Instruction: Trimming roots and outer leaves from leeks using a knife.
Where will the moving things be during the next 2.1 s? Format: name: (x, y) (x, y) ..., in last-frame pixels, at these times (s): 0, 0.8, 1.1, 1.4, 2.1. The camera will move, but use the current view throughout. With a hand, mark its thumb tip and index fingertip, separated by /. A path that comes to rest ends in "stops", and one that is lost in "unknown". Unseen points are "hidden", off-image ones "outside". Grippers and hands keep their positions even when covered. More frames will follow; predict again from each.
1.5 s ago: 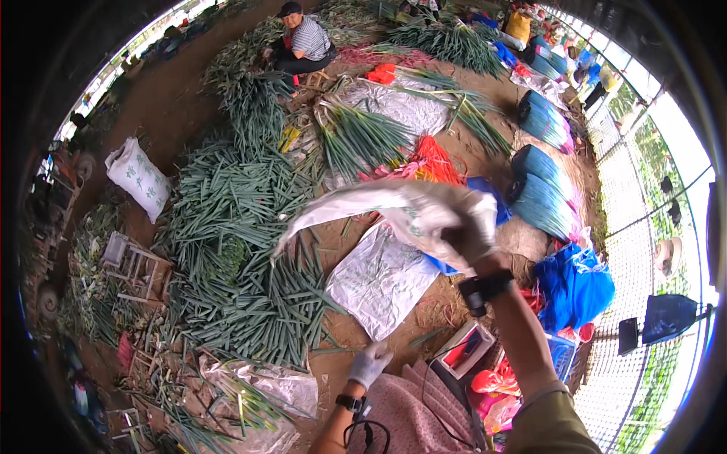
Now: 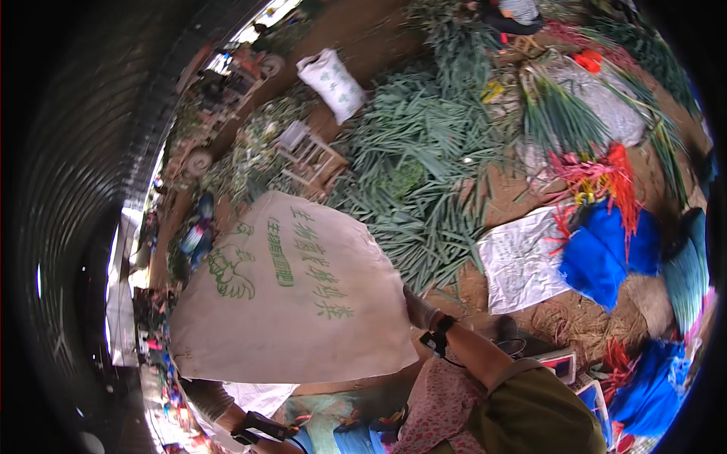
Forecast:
white woven sack with green print: (293, 295) (371, 186) (413, 178) (453, 207) (455, 275)
left hand: (179, 366)/(181, 348) (333, 320)/(336, 317) (360, 272)/(351, 256) (418, 267)/(419, 260) (366, 286)/(380, 279)
right hand: (398, 296)/(393, 292) (393, 194)/(399, 182) (371, 261)/(374, 230) (415, 277)/(416, 260) (533, 260)/(526, 263)

